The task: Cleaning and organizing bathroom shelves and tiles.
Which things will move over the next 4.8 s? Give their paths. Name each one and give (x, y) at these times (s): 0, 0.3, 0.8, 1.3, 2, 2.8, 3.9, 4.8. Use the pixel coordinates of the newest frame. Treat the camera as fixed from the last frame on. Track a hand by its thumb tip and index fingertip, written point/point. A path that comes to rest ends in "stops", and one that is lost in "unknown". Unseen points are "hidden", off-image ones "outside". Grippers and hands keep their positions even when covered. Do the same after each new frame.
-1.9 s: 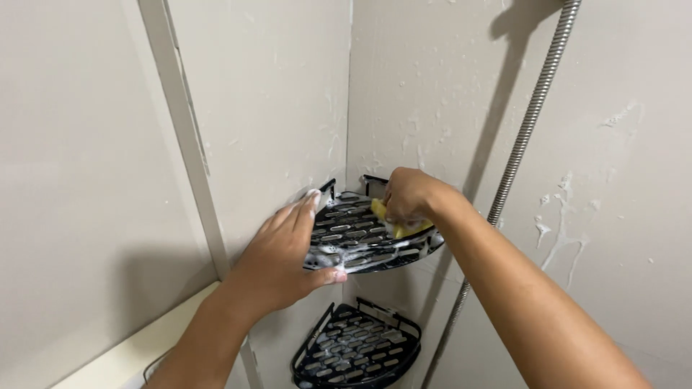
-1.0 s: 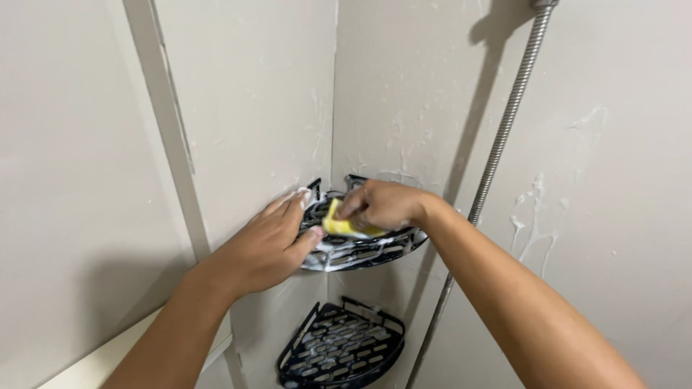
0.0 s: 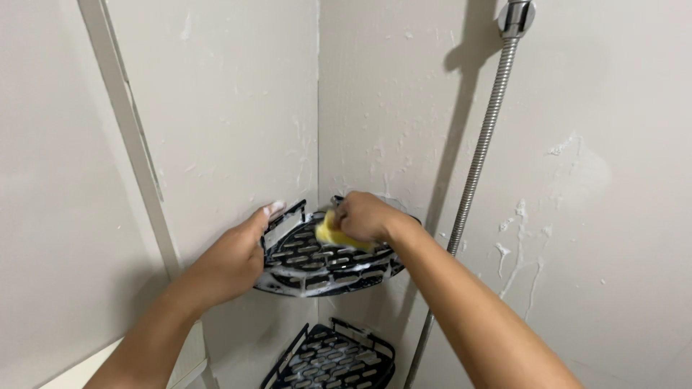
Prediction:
yellow and green sponge: (339, 233) (279, 269) (269, 260) (372, 201) (418, 272) (375, 296) (354, 300) (310, 270)
left hand: (251, 248)/(280, 205) (266, 217)/(275, 203) (257, 204)/(276, 207) (308, 272)/(304, 274) (279, 329)/(256, 293) (289, 322)/(298, 306) (271, 340)/(285, 320) (271, 326)/(290, 307)
right hand: (335, 234)/(329, 236) (305, 250)/(279, 253) (280, 257)/(271, 249) (380, 200)/(379, 184) (423, 271)/(423, 267) (376, 299)/(381, 280) (352, 303)/(364, 295) (322, 278)/(326, 264)

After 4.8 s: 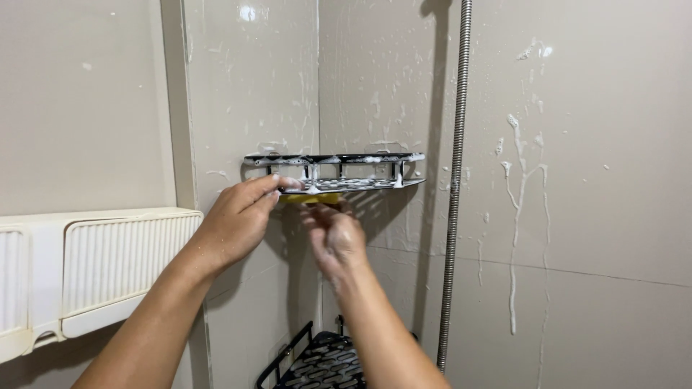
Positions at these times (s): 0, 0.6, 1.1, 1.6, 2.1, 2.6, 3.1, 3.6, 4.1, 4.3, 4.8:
yellow and green sponge: (311, 199) (330, 173) (369, 139) (431, 104) (460, 195) (345, 233) (326, 279) (306, 327) (278, 276) (253, 250) (216, 206)
left hand: (273, 194)/(294, 186) (278, 145)/(296, 156) (264, 157)/(266, 143) (312, 180)/(307, 157) (371, 269)/(348, 223) (304, 369)/(296, 338) (298, 368)/(295, 349) (290, 361)/(289, 327) (238, 354)/(240, 319) (218, 372)/(212, 326) outside/(189, 341)
right hand: (326, 206)/(329, 193) (319, 176)/(342, 170) (341, 172)/(356, 136) (424, 127)/(434, 99) (461, 226)/(458, 191) (353, 267)/(345, 253) (358, 308)/(351, 298) (314, 317)/(315, 320) (286, 262)/(279, 265) (257, 263)/(252, 261) (214, 230)/(211, 202)

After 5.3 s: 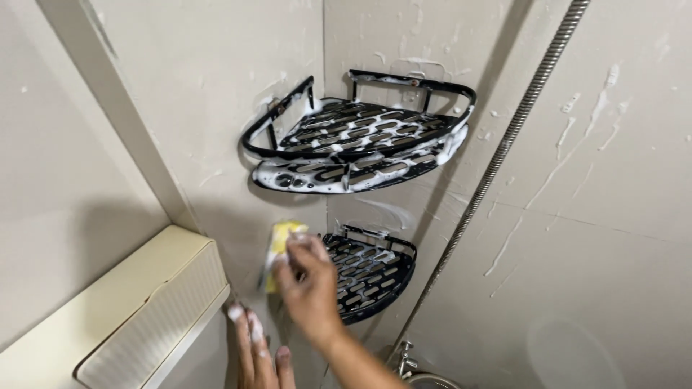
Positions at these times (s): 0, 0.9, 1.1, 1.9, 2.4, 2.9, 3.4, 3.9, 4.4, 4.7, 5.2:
yellow and green sponge: (281, 254) (325, 239) (298, 269) (373, 260) (360, 245) (356, 249) (396, 252) (361, 229) (410, 227) (436, 240) (418, 261)
right hand: (277, 268)/(280, 246) (324, 238)/(326, 232) (303, 276)/(296, 269) (382, 271)/(371, 263) (373, 273)/(354, 245) (365, 275)/(345, 256) (411, 272)/(398, 261) (369, 251)/(357, 243) (426, 237)/(413, 235) (449, 270)/(434, 244) (430, 274)/(426, 260)

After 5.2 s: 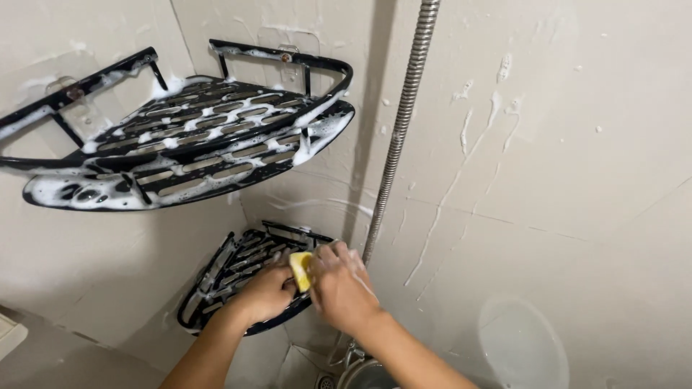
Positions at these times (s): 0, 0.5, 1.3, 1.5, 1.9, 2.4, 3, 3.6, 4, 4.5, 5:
yellow and green sponge: (302, 269) (295, 279) (343, 264) (342, 272) (348, 277) (301, 312) (237, 371) (277, 310) (308, 275) (276, 265) (187, 315)
left hand: (293, 284)/(296, 264) (284, 302)/(288, 294) (323, 270)/(323, 262) (318, 273)/(319, 265) (302, 296)/(300, 280) (240, 332)/(244, 310) (213, 361)/(222, 328) (219, 348)/(220, 334) (225, 337)/(226, 328) (189, 345)/(173, 330) (181, 351)/(187, 341)
right hand: (314, 284)/(312, 267) (303, 281)/(307, 278) (340, 272)/(341, 260) (337, 286)/(336, 274) (344, 293)/(339, 278) (288, 341)/(290, 327) outside/(232, 376) (300, 315)/(284, 305) (331, 277)/(309, 271) (293, 275)/(282, 263) (202, 332)/(193, 319)

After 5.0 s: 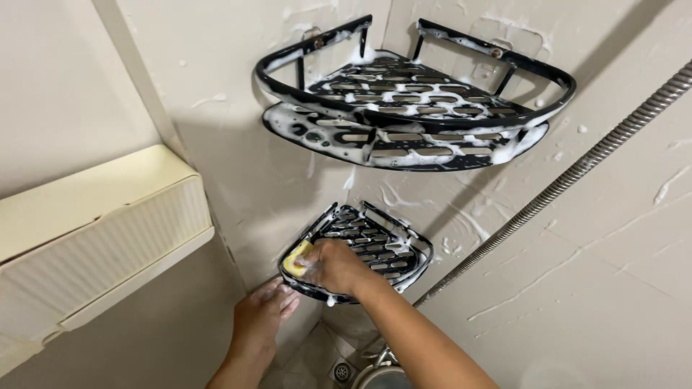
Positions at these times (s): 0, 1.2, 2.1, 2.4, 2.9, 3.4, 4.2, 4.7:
yellow and green sponge: (298, 258) (272, 270) (291, 295) (314, 301) (350, 310) (376, 303) (411, 301) (410, 310)
left hand: (283, 287)/(286, 280) (251, 296)/(266, 293) (255, 297)/(279, 271) (285, 302)/(303, 282) (342, 296)/(339, 287) (382, 294)/(384, 273) (397, 291)/(394, 274) (344, 320)/(338, 298)
right hand: (308, 278)/(302, 263) (283, 298)/(281, 285) (276, 314)/(282, 300) (271, 311)/(281, 298) (355, 309)/(365, 305) (385, 303)/(393, 295) (424, 306)/(423, 294) (418, 316)/(422, 303)

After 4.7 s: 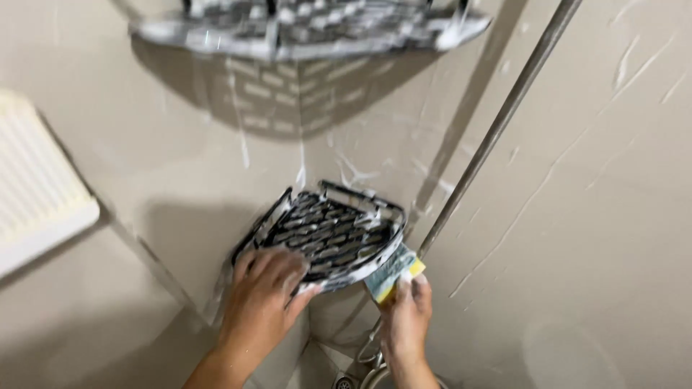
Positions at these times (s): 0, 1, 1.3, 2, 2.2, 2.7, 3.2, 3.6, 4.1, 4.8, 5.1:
yellow and green sponge: (394, 273) (336, 320) (260, 338) (303, 248) (294, 285) (308, 278) (324, 310) (332, 269) (256, 354) (210, 386) (264, 377)
left hand: (315, 291)/(303, 268) (258, 370)/(263, 359) (243, 372)/(240, 355) (264, 358)/(253, 348) (266, 352)/(258, 337) (286, 341)/(267, 344) (278, 339)/(280, 339) (278, 341)/(282, 340) (230, 377)/(222, 374) outside outside
right hand: (403, 276)/(405, 262) (338, 328)/(342, 311) (263, 355)/(261, 348) (297, 268)/(302, 257) (296, 286)/(300, 275) (319, 284)/(322, 276) (338, 314)/(342, 300) (340, 273)/(343, 267) (260, 370)/(255, 366) outside (267, 384)/(262, 370)

